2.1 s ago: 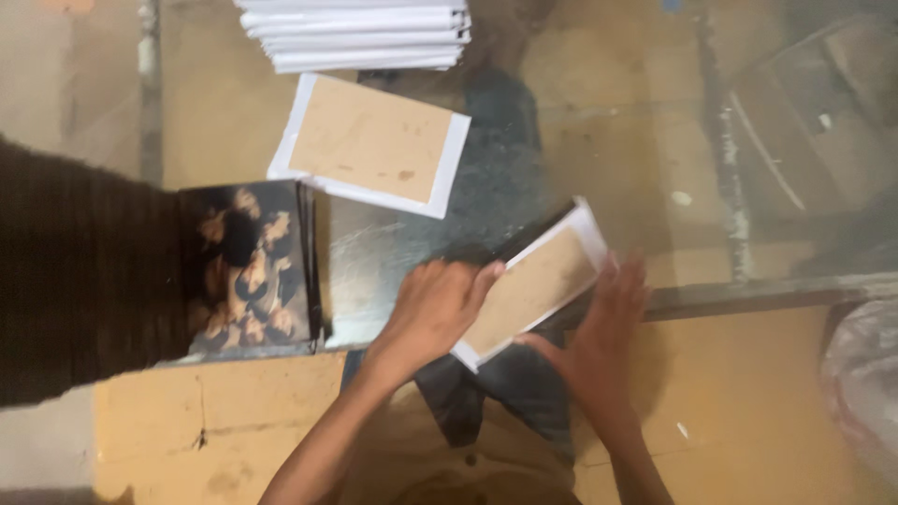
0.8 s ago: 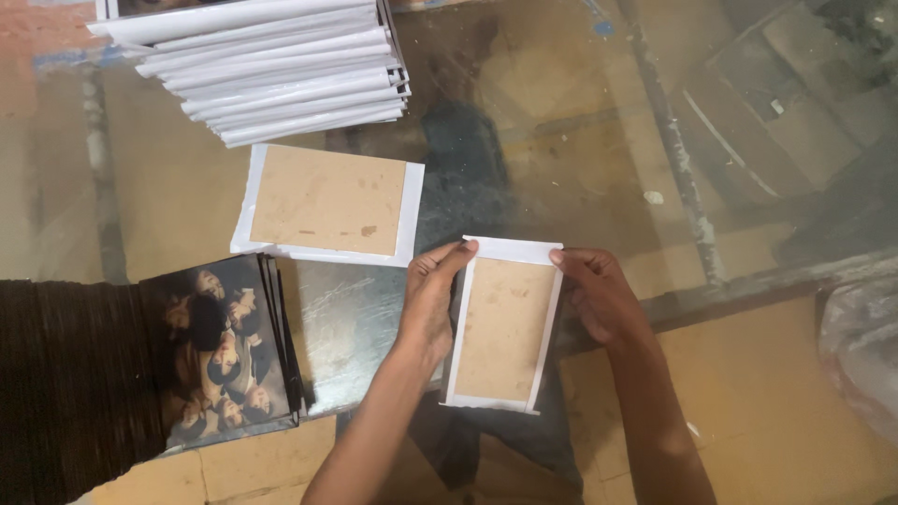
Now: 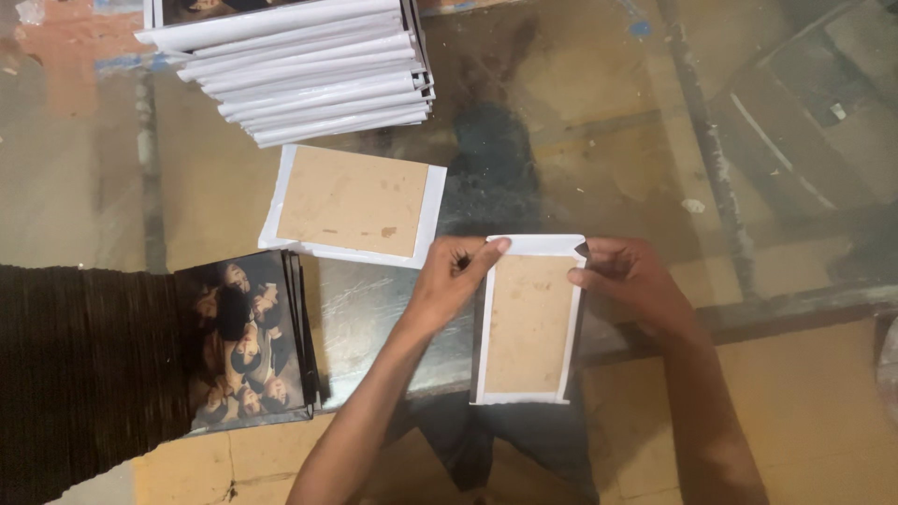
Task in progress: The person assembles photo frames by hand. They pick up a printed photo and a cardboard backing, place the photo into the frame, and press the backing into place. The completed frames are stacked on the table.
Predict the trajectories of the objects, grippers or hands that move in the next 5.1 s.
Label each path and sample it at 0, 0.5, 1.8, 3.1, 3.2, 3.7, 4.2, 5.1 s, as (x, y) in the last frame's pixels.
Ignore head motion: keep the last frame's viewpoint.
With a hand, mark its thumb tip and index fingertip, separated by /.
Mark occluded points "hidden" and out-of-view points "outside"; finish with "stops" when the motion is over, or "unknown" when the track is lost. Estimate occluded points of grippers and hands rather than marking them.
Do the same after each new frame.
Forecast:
photo print with cardboard backing: (529, 321) (523, 335) (522, 329) (589, 282) (594, 227) (534, 350) (516, 346) (503, 365)
left hand: (506, 242)/(482, 277) (508, 308)/(524, 261) (607, 233)/(625, 199) (562, 221)/(522, 238) (536, 248)/(511, 259) (493, 362)/(502, 317) (477, 346)/(486, 335) (463, 329)/(471, 329)
right hand: (576, 268)/(565, 262) (544, 308)/(551, 264) (527, 319)/(636, 248) (569, 327)/(716, 276) (613, 322)/(758, 296) (577, 329)/(577, 312) (580, 336)/(595, 317) (581, 317)/(575, 318)

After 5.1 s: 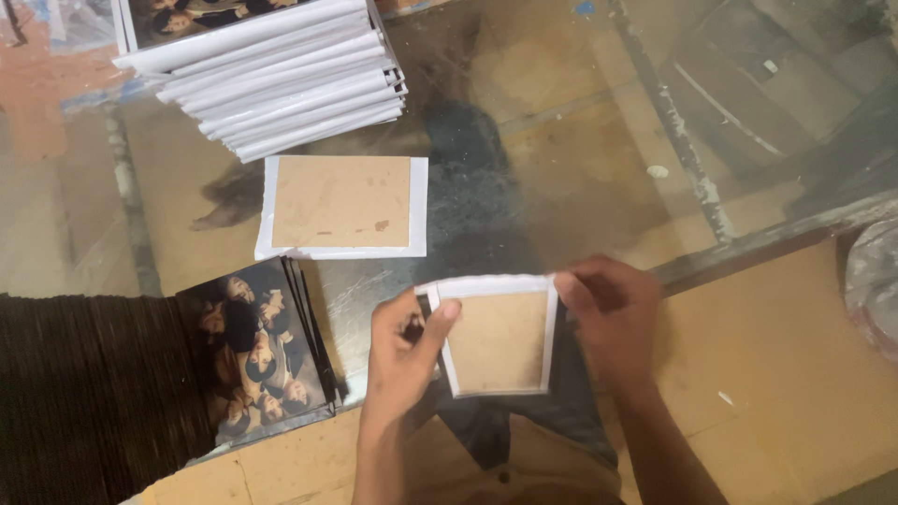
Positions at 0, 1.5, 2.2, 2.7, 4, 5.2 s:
photo print with cardboard backing: (497, 337) (488, 325) (496, 329) (491, 311) (508, 334) (479, 319)
left hand: (454, 306)/(461, 307) (420, 275)/(444, 310) (454, 293)/(452, 287) (476, 308)/(477, 285) (521, 212)/(539, 182) (447, 336)/(451, 310)
right hand: (563, 281)/(558, 284) (533, 272)/(535, 269) (518, 267)/(522, 256) (439, 267)/(439, 240) (525, 329)/(534, 287) (512, 356)/(613, 271)

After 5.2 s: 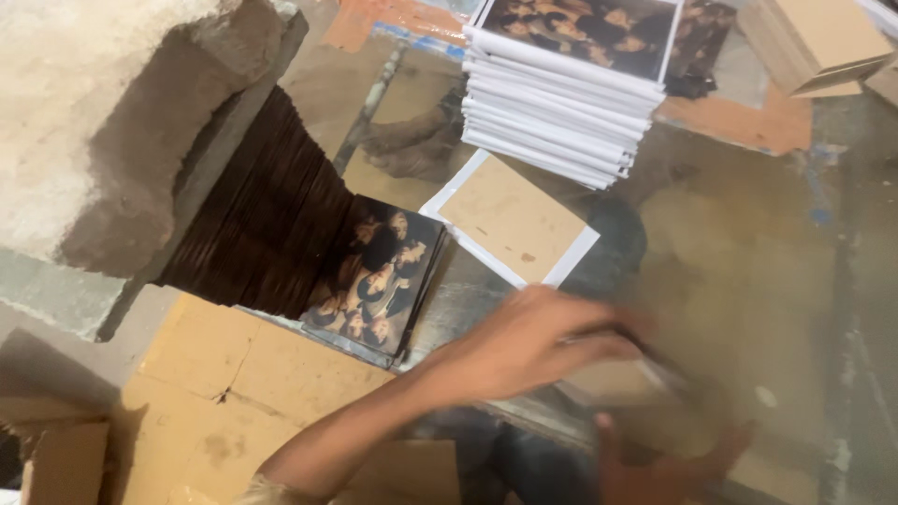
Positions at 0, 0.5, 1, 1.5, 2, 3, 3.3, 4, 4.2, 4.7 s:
photo print with cardboard backing: (617, 370) (342, 256) (352, 244) (368, 253) stops
photo print with cardboard backing: (511, 222) (511, 222) (512, 214) (590, 296) (627, 421) (607, 337) (596, 342) (592, 347) (598, 348) (598, 354)
left hand: (608, 364)/(618, 346) (296, 311)/(282, 281) (385, 316)/(364, 267) (526, 293)/(534, 193) (602, 396)/(638, 398) (570, 296)/(600, 281) (566, 321)/(600, 287) (584, 345)/(583, 317) (608, 372)/(590, 288) (614, 297)/(582, 290)
right hand: (591, 422)/(739, 418) (534, 236)/(588, 169) (531, 230)/(553, 205) (624, 324)/(659, 257) (688, 446)/(698, 415) (674, 329)/(665, 301) (651, 343)/(649, 306) (616, 359)/(678, 307) (620, 361)/(690, 315) (570, 374)/(694, 330)

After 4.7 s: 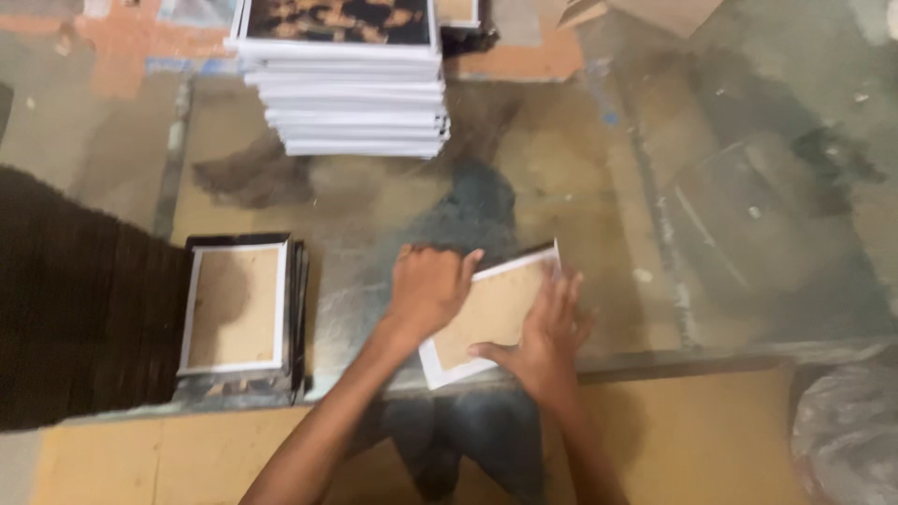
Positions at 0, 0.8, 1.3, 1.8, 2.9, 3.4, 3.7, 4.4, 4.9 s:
photo print with cardboard backing: (490, 314) (504, 315) (503, 315) (504, 330) (496, 324) (488, 333) (488, 332) (470, 348) (477, 346)
left hand: (482, 260)/(457, 263) (453, 306)/(478, 281) (452, 315)/(481, 285) (494, 294)/(480, 275) (462, 242)/(481, 265) (468, 257)/(473, 269) (476, 263)/(488, 257) (457, 312)/(471, 281) (519, 230)/(530, 207)
right hand: (473, 341)/(556, 263) (540, 306)/(534, 278) (502, 329)/(511, 281) (494, 370)/(564, 295) (556, 268)/(538, 270) (537, 280)/(527, 282) (534, 281)/(523, 279) (496, 320)/(506, 276) (491, 326)/(498, 280)

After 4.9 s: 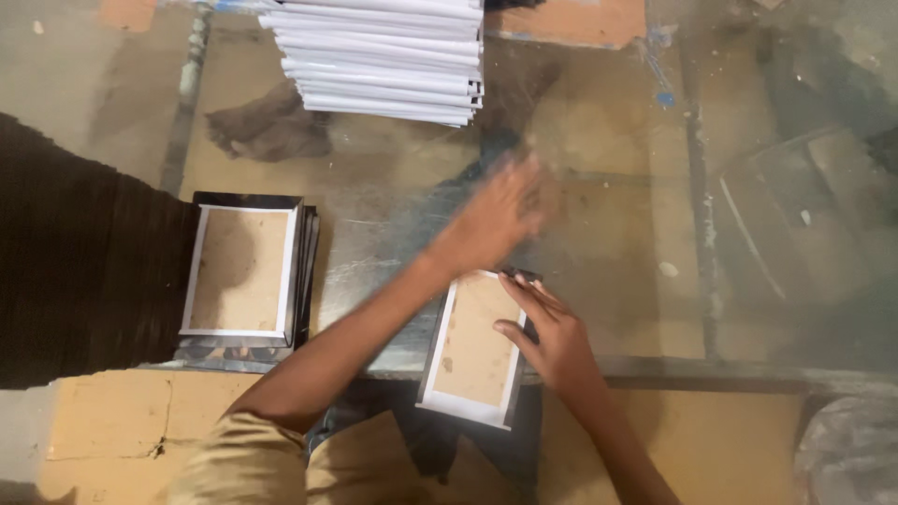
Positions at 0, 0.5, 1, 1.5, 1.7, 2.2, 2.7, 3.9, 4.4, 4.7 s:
photo print with cardboard backing: (480, 345) (475, 353) (478, 344) (474, 353) (539, 277) (491, 336) (492, 333) (480, 344) stops
left hand: (537, 226)/(551, 202) (584, 231)/(609, 205) (577, 272)/(601, 254) (512, 281)/(485, 275) (487, 295)/(495, 265) (463, 262)/(484, 287) (459, 259)/(475, 283) (468, 316)/(482, 279) (469, 309)/(481, 283) (469, 307)/(481, 288)
right hand: (496, 325)/(509, 277) (493, 331)/(600, 268) (495, 319)/(607, 266) (477, 365)/(583, 299) (552, 338)/(633, 322) (556, 285)/(532, 291) (535, 291)/(522, 293) (498, 330)/(511, 275) (490, 332)/(495, 281) (493, 329)/(495, 287)

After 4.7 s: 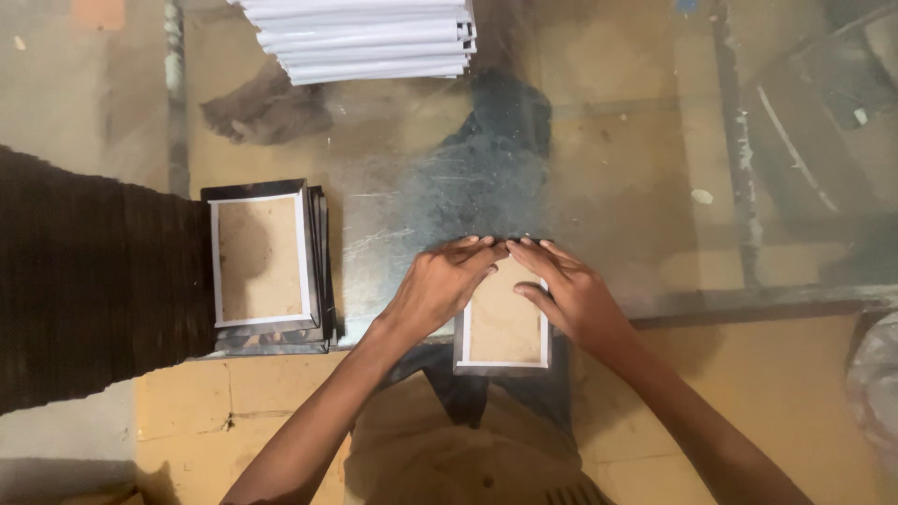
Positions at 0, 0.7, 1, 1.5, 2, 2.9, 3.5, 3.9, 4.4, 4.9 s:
photo print with cardboard backing: (505, 307) (515, 329) (503, 321) (513, 362) (228, 261) (245, 313) stops
photo print with cardboard backing: outside outside outside outside hidden hidden outside outside (491, 343) (504, 299)
left hand: (490, 271)/(500, 249) (572, 230)/(577, 186) (578, 209)/(594, 174) (560, 295)/(547, 251) (297, 330)/(282, 311) unknown
right hand: (517, 292)/(514, 247) (510, 328)/(583, 242) (505, 313)/(609, 235) (501, 369)/(601, 284) (572, 376)/(719, 304) (452, 306)/(477, 254) (556, 314)/(579, 300) (551, 296)/(638, 251) (554, 328)/(553, 308) (551, 268)/(552, 239)

